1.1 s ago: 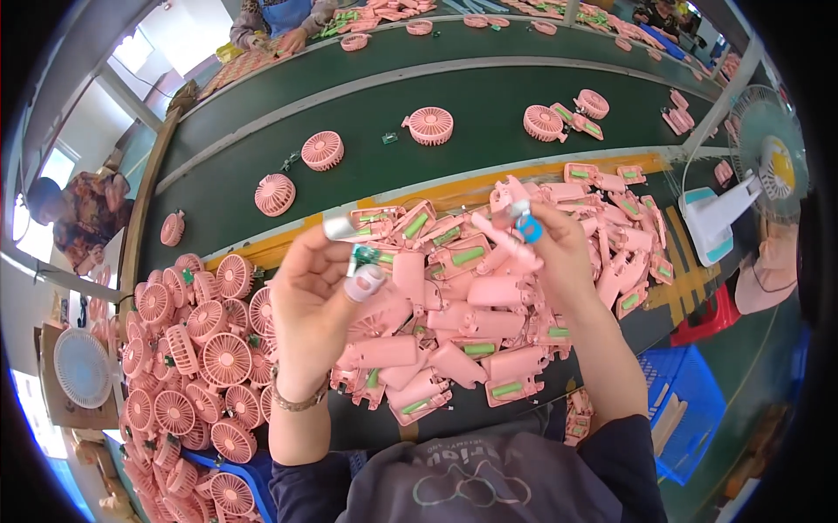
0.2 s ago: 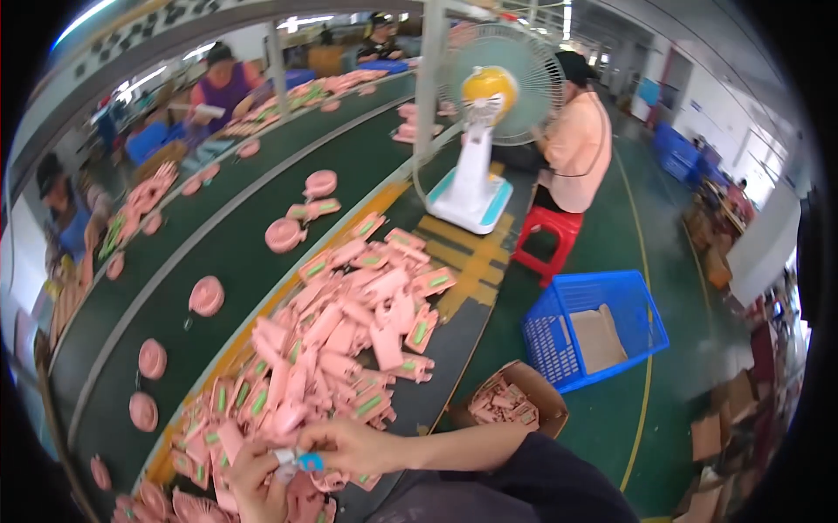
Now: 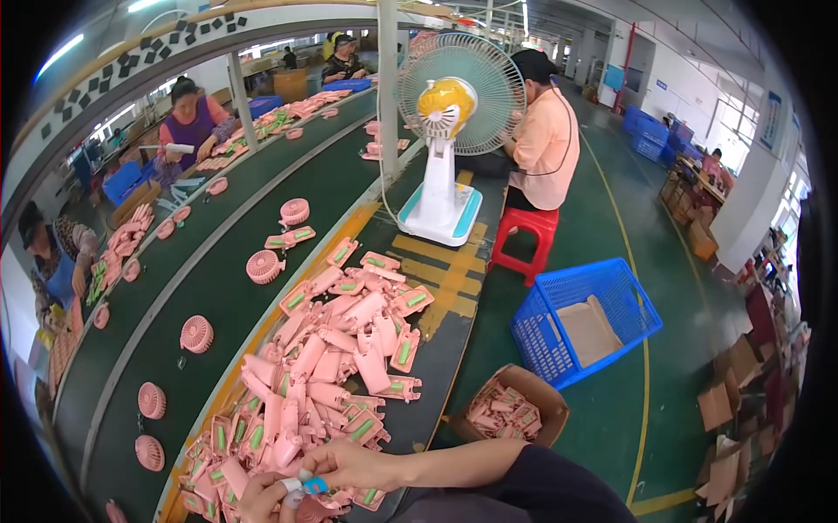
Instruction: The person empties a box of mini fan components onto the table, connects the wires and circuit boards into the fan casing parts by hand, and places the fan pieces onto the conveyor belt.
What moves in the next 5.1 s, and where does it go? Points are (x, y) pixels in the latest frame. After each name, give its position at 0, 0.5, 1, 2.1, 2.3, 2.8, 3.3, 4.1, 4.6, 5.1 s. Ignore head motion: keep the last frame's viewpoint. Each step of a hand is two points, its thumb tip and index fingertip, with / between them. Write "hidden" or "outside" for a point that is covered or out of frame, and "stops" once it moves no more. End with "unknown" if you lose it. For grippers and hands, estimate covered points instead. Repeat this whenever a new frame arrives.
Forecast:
pink round fan head with wired circuit board: (312, 511) hidden hidden hidden hidden (186, 460) (251, 239) (248, 246) stops
pink handle casing with green battery: hidden hidden (297, 510) (297, 511) (299, 510) (247, 455) (244, 265) (259, 269) stops
pink round fan head with wired circuit board: (196, 333) (196, 333) (196, 333) (196, 333) (196, 333) (196, 333) (196, 333) (173, 453) (275, 517) (281, 516)
pink handle casing with green battery: hidden hidden hidden hidden hidden hidden hidden hidden (307, 446) (302, 496)
left hand: (293, 494)/(290, 483) (294, 502)/(284, 487) (309, 501)/(299, 479) (303, 505)/(295, 496) (304, 507)/(295, 497) (277, 476)/(268, 461) (217, 361)/(220, 336) (140, 405)/(117, 385) outside/(206, 510) (290, 513)/(260, 477)
right hand: (308, 490)/(303, 486) (322, 491)/(310, 481) (325, 485)/(315, 479) (324, 492)/(315, 484) (322, 494)/(316, 487) (283, 416)/(278, 409) (267, 255)/(263, 251) (325, 310)/(325, 306) (294, 412)/(284, 409) (297, 487)/(285, 483)

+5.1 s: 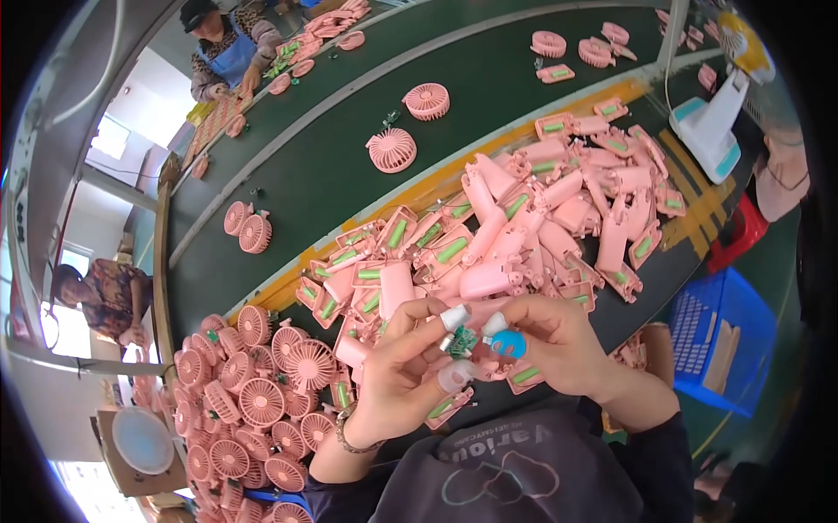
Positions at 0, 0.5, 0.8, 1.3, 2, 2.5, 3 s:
pink handle casing with green battery: (495, 356) (493, 362) (495, 359) (489, 365) (509, 373) (522, 379) (520, 378)
left hand: (465, 371)/(465, 310) (466, 349)/(469, 322) (466, 350)/(470, 330) (452, 363)/(462, 345) (446, 372)/(446, 360) (497, 359)/(497, 344) (494, 363)/(494, 347)
right hand: (498, 341)/(482, 329) (502, 344)/(499, 329) (503, 345)/(510, 328) (505, 355)/(505, 337) (483, 364)/(486, 354) (519, 361)/(523, 342) (525, 356)/(533, 341)

